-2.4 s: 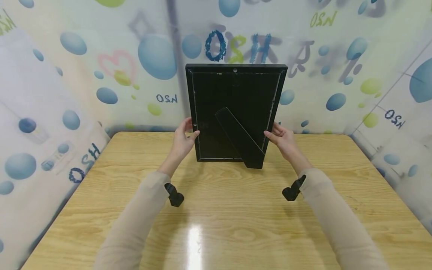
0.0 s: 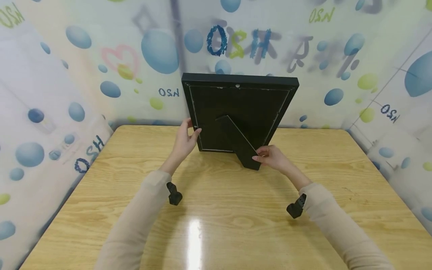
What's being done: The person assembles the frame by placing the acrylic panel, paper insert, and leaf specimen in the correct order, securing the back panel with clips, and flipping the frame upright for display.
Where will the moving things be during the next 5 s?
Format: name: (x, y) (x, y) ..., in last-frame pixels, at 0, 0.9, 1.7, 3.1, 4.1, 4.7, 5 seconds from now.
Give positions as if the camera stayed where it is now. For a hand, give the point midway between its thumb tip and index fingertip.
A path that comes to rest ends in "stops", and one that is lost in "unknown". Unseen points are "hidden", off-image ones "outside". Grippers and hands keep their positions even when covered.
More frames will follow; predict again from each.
left hand: (194, 124) (195, 122) (197, 123) (198, 127) (197, 128) (190, 130) (181, 134)
right hand: (251, 156) (251, 158) (252, 156) (254, 160) (254, 164) (265, 156) (273, 151)

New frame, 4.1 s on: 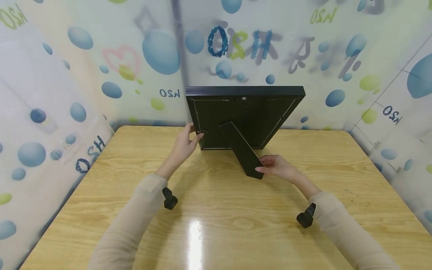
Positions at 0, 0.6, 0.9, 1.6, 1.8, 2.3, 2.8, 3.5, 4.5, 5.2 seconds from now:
black picture frame with leaves: (239, 121) (239, 121) (239, 121) (239, 122) (239, 122) (238, 122) (239, 122) (245, 120) (242, 132) (236, 146)
left hand: (198, 129) (191, 130) (182, 135) (192, 130) (194, 128) (193, 132) (202, 141) (232, 151) (231, 150) (194, 139)
right hand: (254, 165) (265, 157) (274, 152) (268, 129) (266, 126) (265, 121) (268, 127) (242, 143) (263, 141) (270, 137)

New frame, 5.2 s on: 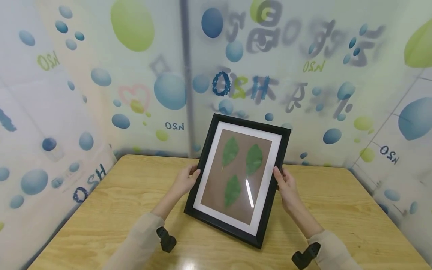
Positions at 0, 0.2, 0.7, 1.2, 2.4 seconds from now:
right hand: (270, 168) (270, 168) (270, 164) (268, 159) unknown

